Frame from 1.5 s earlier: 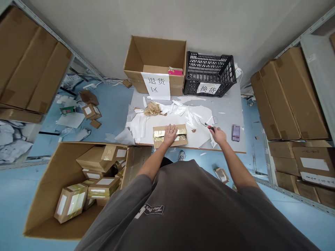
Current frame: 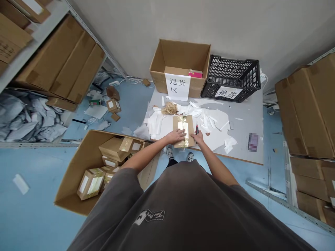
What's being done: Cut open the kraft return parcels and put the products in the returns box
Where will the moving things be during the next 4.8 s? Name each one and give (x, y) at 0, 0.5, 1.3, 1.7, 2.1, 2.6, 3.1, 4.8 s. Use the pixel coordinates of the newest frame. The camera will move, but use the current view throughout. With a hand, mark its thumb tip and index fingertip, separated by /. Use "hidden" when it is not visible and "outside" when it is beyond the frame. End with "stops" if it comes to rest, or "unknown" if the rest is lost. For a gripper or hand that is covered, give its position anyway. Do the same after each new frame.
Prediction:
red and black utility knife: (197, 130) (208, 133) (209, 141) (208, 142) (208, 148) (214, 147) (207, 140) hidden
left hand: (177, 144)/(184, 142) (196, 148)/(194, 135) (193, 147)/(193, 134) (193, 147)/(193, 133) (193, 146)/(193, 133) (193, 138)/(193, 122) (193, 133)/(191, 126) (186, 141)/(175, 128)
right hand: (190, 134)/(195, 133) (203, 128)/(206, 132) (204, 137)/(208, 142) (204, 138)/(207, 142) (204, 143)/(206, 147) (211, 140)/(214, 146) (207, 139)/(207, 143) unknown

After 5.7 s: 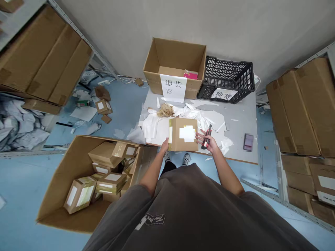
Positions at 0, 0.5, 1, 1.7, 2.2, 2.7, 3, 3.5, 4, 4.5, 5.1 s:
red and black utility knife: (207, 137) (199, 142) (193, 142) (186, 123) (183, 122) (189, 139) (193, 151) (205, 138) (202, 131) (206, 146) (212, 152)
left hand: (171, 137)/(170, 136) (178, 138)/(173, 133) (179, 138)/(177, 136) (183, 142)/(180, 122) (179, 142)/(180, 123) (179, 143)/(180, 123) (180, 143)/(181, 123) (184, 143)/(178, 126) (190, 145)/(193, 137) (188, 147)/(192, 137) (192, 140)/(190, 128)
right hand: (203, 137)/(200, 131) (197, 141)/(193, 136) (191, 141)/(187, 135) (184, 123)/(185, 125) (181, 125)/(183, 124) (183, 138)/(186, 138) (189, 154)/(192, 154) (196, 139)/(204, 139) (198, 134)/(202, 132) (201, 144)/(204, 147) (207, 147)/(209, 150)

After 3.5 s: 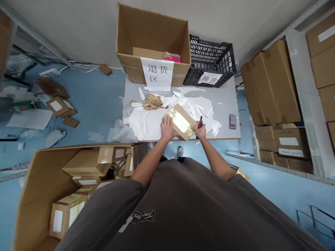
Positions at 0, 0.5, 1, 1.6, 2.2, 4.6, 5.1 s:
small taped kraft parcel: (182, 122) (179, 124) (180, 127) (179, 129) (178, 127) (182, 126) (178, 128)
red and black utility knife: (200, 125) (195, 118) (202, 132) (208, 136) (200, 127) (198, 122) (202, 119)
left hand: (181, 133)/(171, 117) (187, 134)/(188, 126) (185, 137)/(187, 126) (188, 129)/(183, 118) (185, 127)/(183, 119) (180, 138)/(186, 131) (188, 140)/(185, 126)
right hand: (192, 128)/(199, 126) (192, 123)/(196, 119) (197, 132)/(200, 133) (203, 133)/(205, 136) (197, 129)/(199, 126) (190, 126)/(195, 124) (197, 116)/(198, 120)

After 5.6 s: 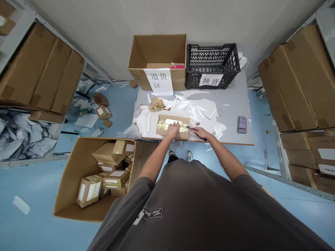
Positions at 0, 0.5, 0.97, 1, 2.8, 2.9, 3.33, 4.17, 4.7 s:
red and black utility knife: (197, 132) (199, 134) (198, 136) (198, 136) (221, 127) (219, 128) (192, 128) (187, 124) (183, 122)
left hand: (181, 140)/(180, 122) (181, 140)/(179, 121) (180, 140)/(180, 125) (179, 140)/(180, 125) (179, 128)/(178, 119) (179, 126)/(178, 118) (174, 129)/(171, 119) (156, 132)/(155, 128) (168, 140)/(163, 130)
right hand: (192, 131)/(194, 132) (191, 132)/(194, 133) (188, 133)/(192, 134) (188, 133)/(192, 134) (215, 127)/(215, 129) (214, 128)/(215, 130) (184, 129)/(190, 128) unknown

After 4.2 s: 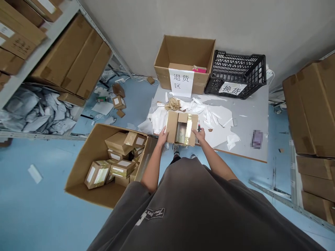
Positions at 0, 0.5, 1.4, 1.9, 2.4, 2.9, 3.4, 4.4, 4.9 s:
small taped kraft parcel: (182, 129) (185, 130) (185, 128) (185, 129) (185, 130) (188, 131) (187, 129) (169, 119) (169, 121)
red and black utility knife: (201, 129) (198, 125) (221, 138) stops
yellow-green illustrated book: hidden hidden hidden hidden (186, 134) (186, 134) (186, 134) (171, 125) (176, 128)
translucent bubble wrap sheet: hidden hidden hidden hidden (186, 134) (186, 134) (186, 134) (171, 127) (176, 130)
left hand: (170, 131)/(169, 126) (180, 141)/(176, 130) (178, 139)/(174, 129) (178, 140)/(175, 130) (179, 141)/(177, 130) (182, 142)/(176, 130) (177, 142)/(176, 129) (160, 133)/(158, 123) (160, 135)/(159, 124)

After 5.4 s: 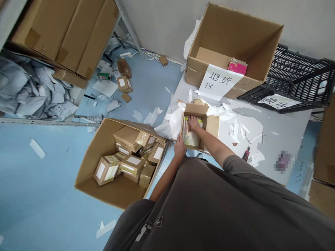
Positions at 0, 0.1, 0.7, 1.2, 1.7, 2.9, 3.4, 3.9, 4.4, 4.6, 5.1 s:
small taped kraft parcel: (194, 130) (193, 130) (194, 131) (192, 129) (189, 127) (189, 127) (189, 127) (186, 129) (183, 126) stops
yellow-green illustrated book: (192, 132) (192, 132) (192, 132) (192, 126) (225, 133) (218, 142) (222, 144) (221, 143) (218, 142) (218, 142) (231, 139)
translucent bubble wrap sheet: (192, 135) (192, 135) (192, 134) (199, 133) (264, 160) (237, 147) (240, 149) stops
left hand: (181, 144)/(180, 131) (181, 144)/(180, 131) (181, 145)/(180, 131) (175, 137)/(177, 126) (226, 147)/(224, 135) (232, 152)/(232, 145) (222, 141)/(221, 138) (202, 149)/(202, 148) (216, 147)/(214, 142) (217, 148)/(215, 141) (229, 149)/(224, 139)
right hand: (189, 132)/(188, 119) (189, 132)/(188, 119) (193, 128)/(191, 120) (203, 126)/(202, 122) (249, 141)/(246, 134) (232, 152)/(234, 146) (237, 151)/(239, 144) (233, 150)/(235, 144) (233, 150)/(232, 145) (231, 150)/(232, 145) (249, 153)/(248, 149)

